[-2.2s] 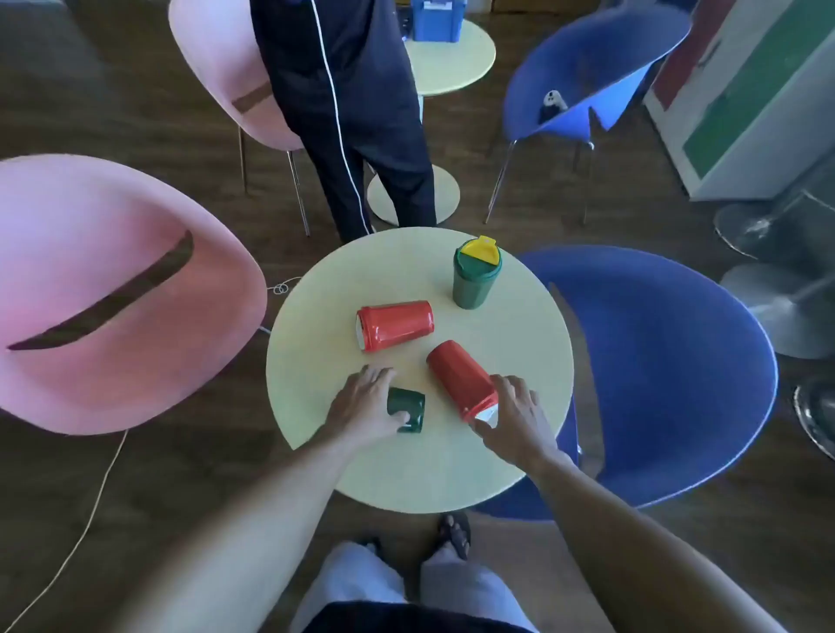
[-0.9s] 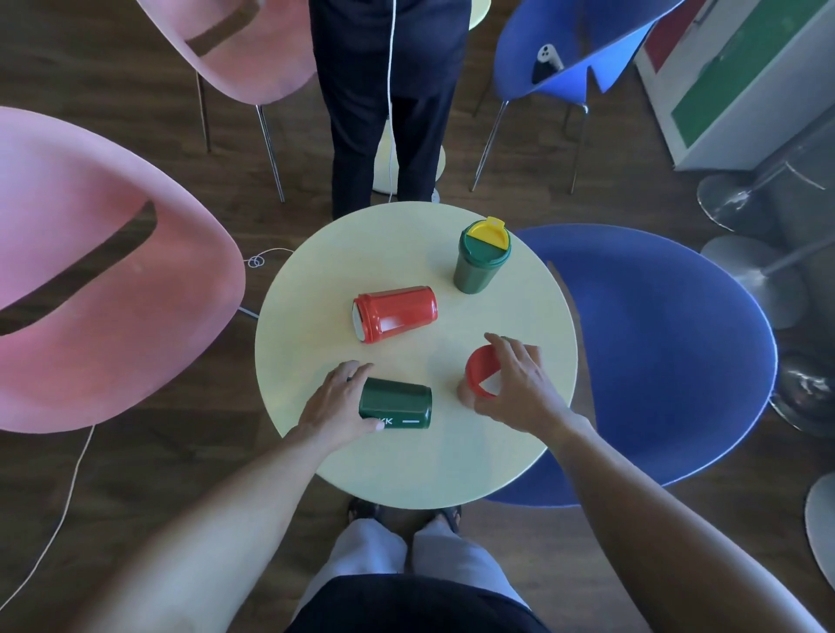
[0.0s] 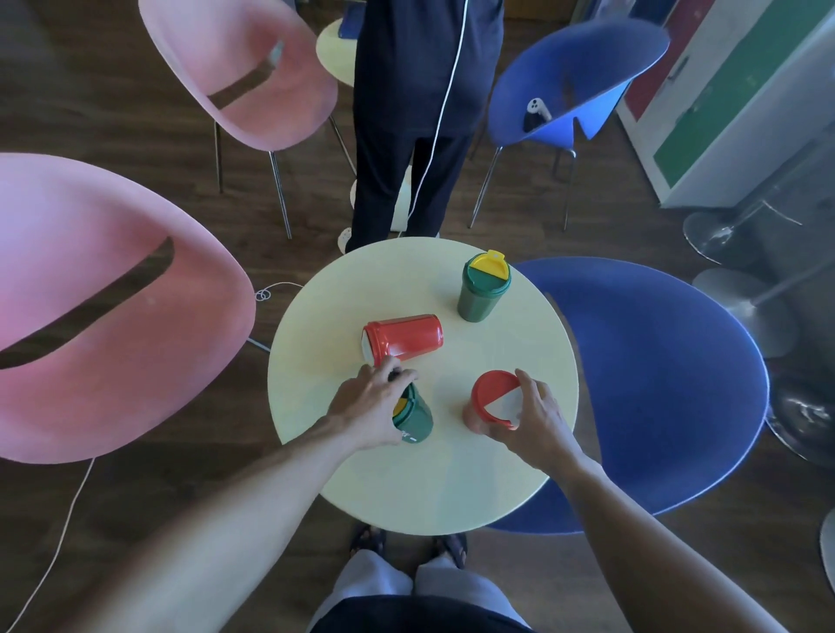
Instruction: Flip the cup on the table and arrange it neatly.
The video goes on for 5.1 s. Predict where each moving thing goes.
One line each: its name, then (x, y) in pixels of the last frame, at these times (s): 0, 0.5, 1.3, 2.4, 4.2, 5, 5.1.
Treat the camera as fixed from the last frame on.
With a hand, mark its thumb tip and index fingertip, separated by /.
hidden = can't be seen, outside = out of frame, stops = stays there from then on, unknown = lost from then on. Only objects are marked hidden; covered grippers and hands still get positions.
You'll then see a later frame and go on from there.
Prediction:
green cup with yellow lid flap: (410, 414) (411, 411) (417, 392) stops
red cup with white lid flap: (494, 402) (493, 400) (466, 397) (467, 403) (473, 400) stops
red cup with white lid flap: (402, 339) (402, 339) (402, 339) (402, 339) (404, 310) (406, 326) (410, 329)
green cup with yellow lid flap: (483, 287) (483, 287) (483, 287) (483, 287) (468, 323) stops
left hand: (398, 435)/(412, 377) (431, 444)/(398, 366) (427, 419)/(404, 352) (432, 403)/(410, 355) (414, 332)/(389, 286) (407, 330)/(389, 298) (409, 334)/(397, 300)
right hand: (475, 422)/(519, 369) (474, 419)/(516, 365) (449, 416)/(483, 367) (456, 384)/(488, 357) (453, 336)/(465, 297) stops

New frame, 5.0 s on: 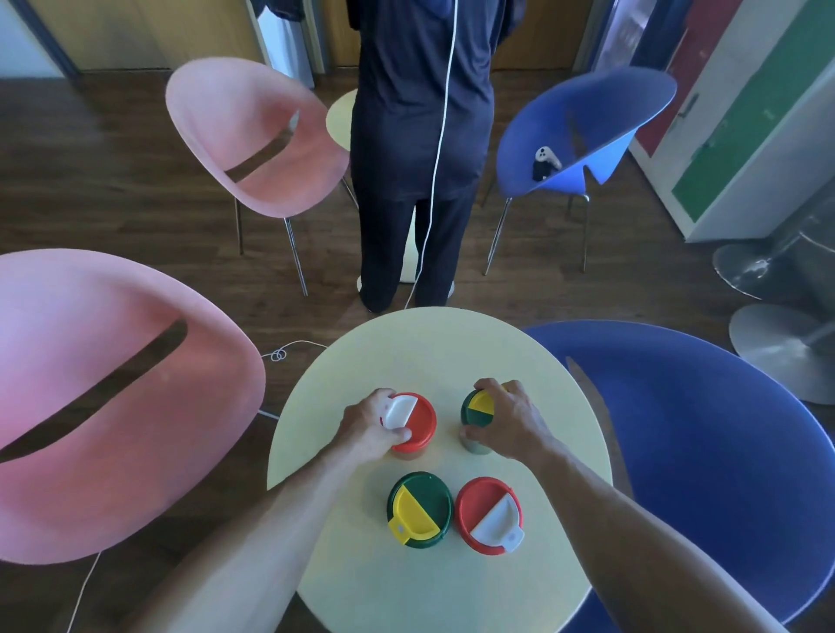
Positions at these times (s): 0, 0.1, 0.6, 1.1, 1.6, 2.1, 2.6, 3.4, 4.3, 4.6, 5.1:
red cup with white lid flap: (410, 424) (414, 427) (420, 434) (427, 439) stops
green cup with yellow lid flap: (480, 419) (480, 422) (482, 445) stops
left hand: (411, 430)/(392, 390) (413, 435)/(400, 392) (417, 442)/(407, 402) (421, 443)/(416, 401) (418, 447)/(407, 405) (415, 447)/(410, 402) (416, 449)/(411, 401) (424, 453)/(384, 415) (436, 553)/(408, 473) stops
right hand: (463, 430)/(476, 384) (464, 435)/(476, 388) (482, 435)/(482, 401) (483, 435)/(482, 403) (480, 434)/(486, 403) (482, 434)/(493, 408) (482, 434)/(493, 408) (491, 452)/(519, 422) (459, 552)/(503, 489) stops

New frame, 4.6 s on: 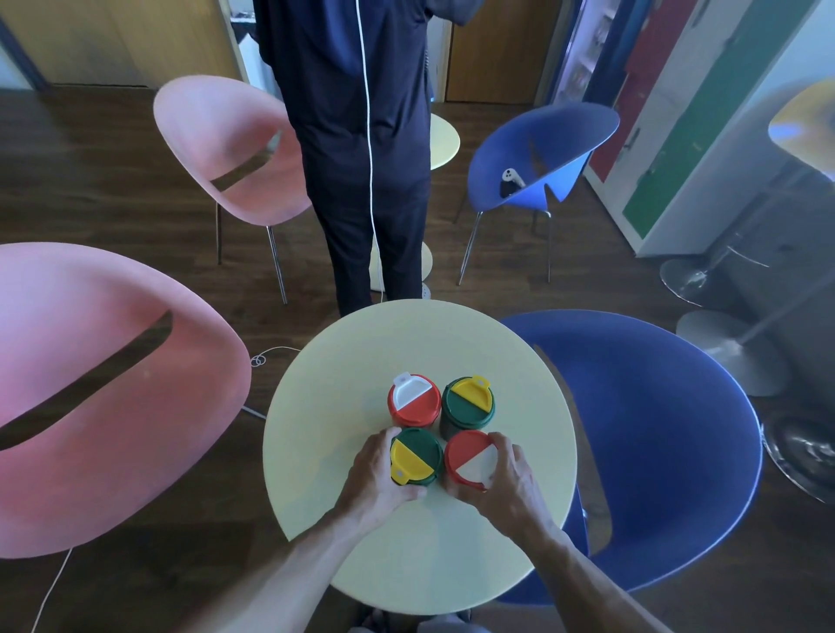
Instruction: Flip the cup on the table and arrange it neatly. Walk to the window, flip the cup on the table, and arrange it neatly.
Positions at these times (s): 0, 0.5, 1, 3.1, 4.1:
left hand: (430, 489)/(401, 427) (430, 489)/(400, 426) (429, 488)/(401, 426) outside outside
right hand: (445, 487)/(485, 436) (445, 488)/(486, 434) (445, 484)/(478, 433) outside outside

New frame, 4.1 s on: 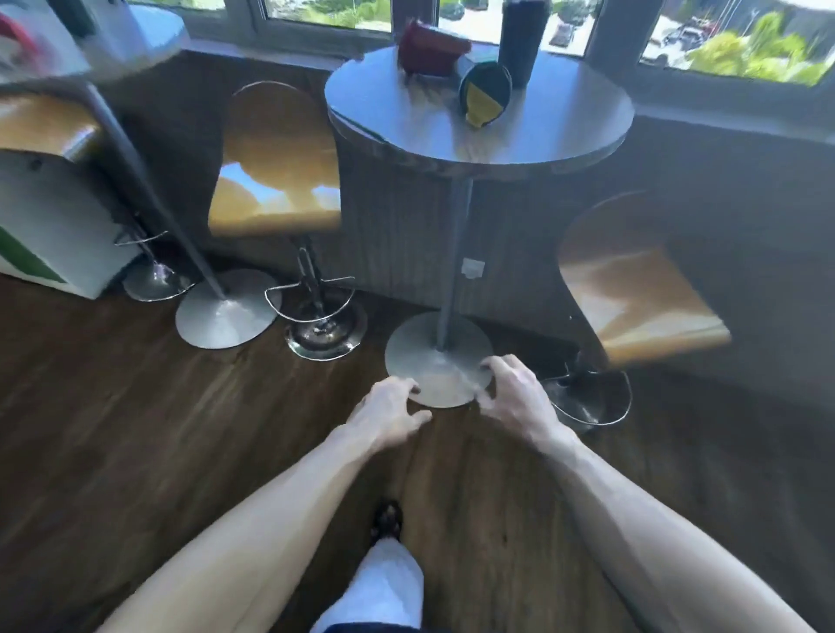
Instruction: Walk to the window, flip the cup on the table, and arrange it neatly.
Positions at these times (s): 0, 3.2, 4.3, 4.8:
red cup with white lid flap: (432, 51) outside hidden hidden
green cup with yellow lid flap: (483, 89) (479, 46) stops
left hand: (431, 412)/(419, 388) (437, 14)/outside unknown
right hand: (476, 389)/(481, 369) (466, 32)/outside (460, 27)/outside unknown

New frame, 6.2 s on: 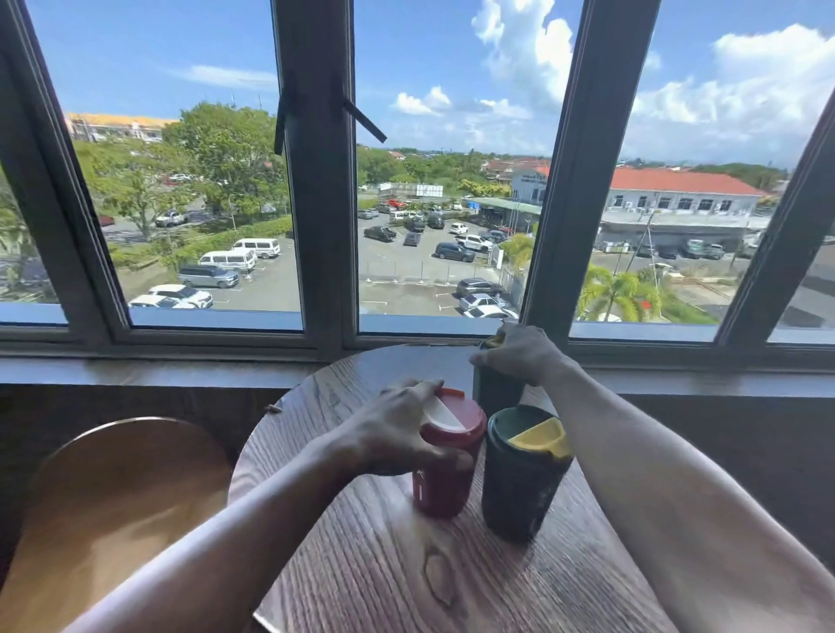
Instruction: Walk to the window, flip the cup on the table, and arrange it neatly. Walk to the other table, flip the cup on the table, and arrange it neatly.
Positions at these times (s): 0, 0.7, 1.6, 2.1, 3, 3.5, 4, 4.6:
green cup with yellow lid flap: (497, 378) (487, 401) (493, 401) (493, 401) (493, 401) (493, 401) (493, 401) hidden
left hand: (474, 461)/(444, 373) (472, 460)/(447, 378) (466, 468)/(448, 384) (469, 465)/(440, 372) (470, 456)/(444, 380) (470, 456)/(443, 382) (419, 485)/(396, 421) outside
right hand: (468, 357)/(496, 342) (457, 384)/(471, 363) (521, 476)/(525, 399) (517, 476)/(530, 388) (510, 471)/(529, 391) (503, 458)/(524, 397) (452, 476)/(470, 428) outside

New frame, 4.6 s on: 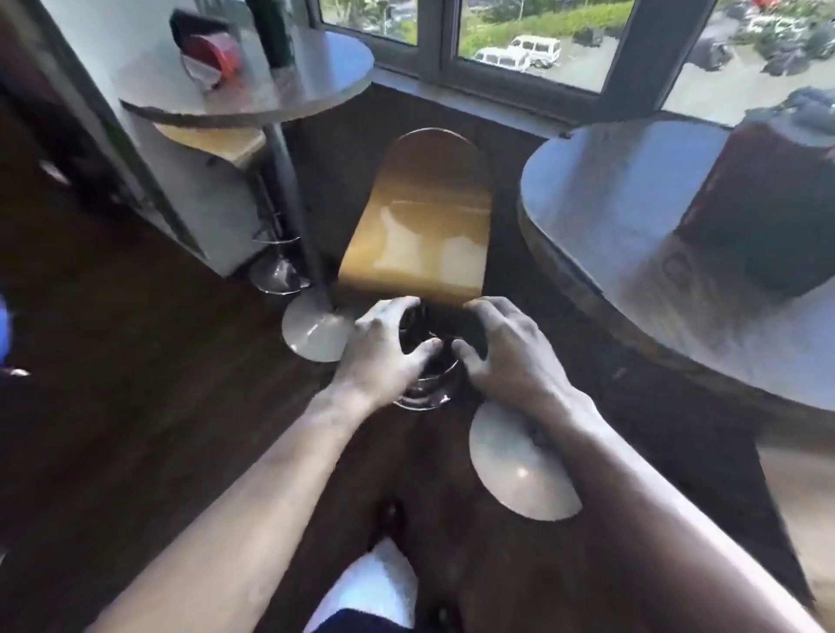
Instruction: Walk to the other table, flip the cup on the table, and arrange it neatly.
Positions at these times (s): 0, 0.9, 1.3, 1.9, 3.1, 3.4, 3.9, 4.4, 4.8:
red cup with white lid flap: (211, 57) (211, 57) (211, 57) (211, 57) (211, 57) (211, 57) (209, 57) (208, 53) (195, 43)
left hand: (437, 345)/(419, 303) (202, 489)/(191, 466) (174, 424)/(162, 414) (81, 313)/(65, 309) (131, 19)/outside (147, 5)/outside (174, 33)/(179, 5) (171, 44)/(176, 5) (171, 43)/(178, 9)
right hand: (455, 344)/(464, 306) (271, 469)/(278, 440) (223, 401)/(230, 388) (115, 298)/(116, 285) (156, 27)/(177, 6) (159, 37)/(186, 17) (169, 44)/(198, 33) (167, 51)/(196, 20) (154, 19)/outside

